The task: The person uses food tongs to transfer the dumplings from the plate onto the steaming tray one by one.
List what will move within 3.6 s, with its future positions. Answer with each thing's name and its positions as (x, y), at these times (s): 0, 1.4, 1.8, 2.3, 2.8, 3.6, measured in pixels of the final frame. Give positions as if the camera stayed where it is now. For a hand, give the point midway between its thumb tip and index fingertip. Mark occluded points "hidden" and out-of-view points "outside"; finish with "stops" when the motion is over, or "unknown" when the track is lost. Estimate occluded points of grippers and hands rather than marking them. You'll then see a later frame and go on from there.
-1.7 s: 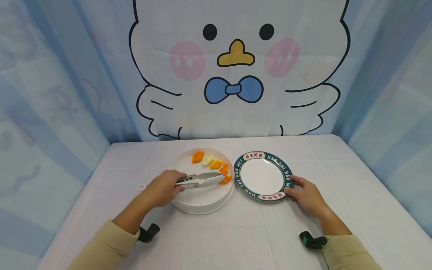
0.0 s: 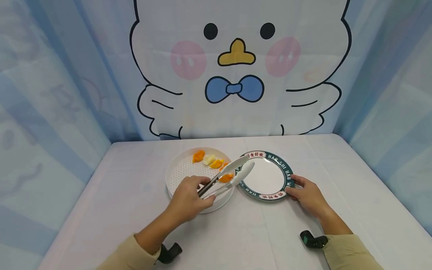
metal food tongs with white tips: (215, 187) (239, 210) (239, 210) (239, 211) (237, 215) (237, 215)
left hand: (214, 188) (240, 209) (239, 213) (238, 213) (231, 200) (202, 172)
right hand: (289, 182) (289, 181) (289, 181) (289, 182) (292, 176) (279, 169)

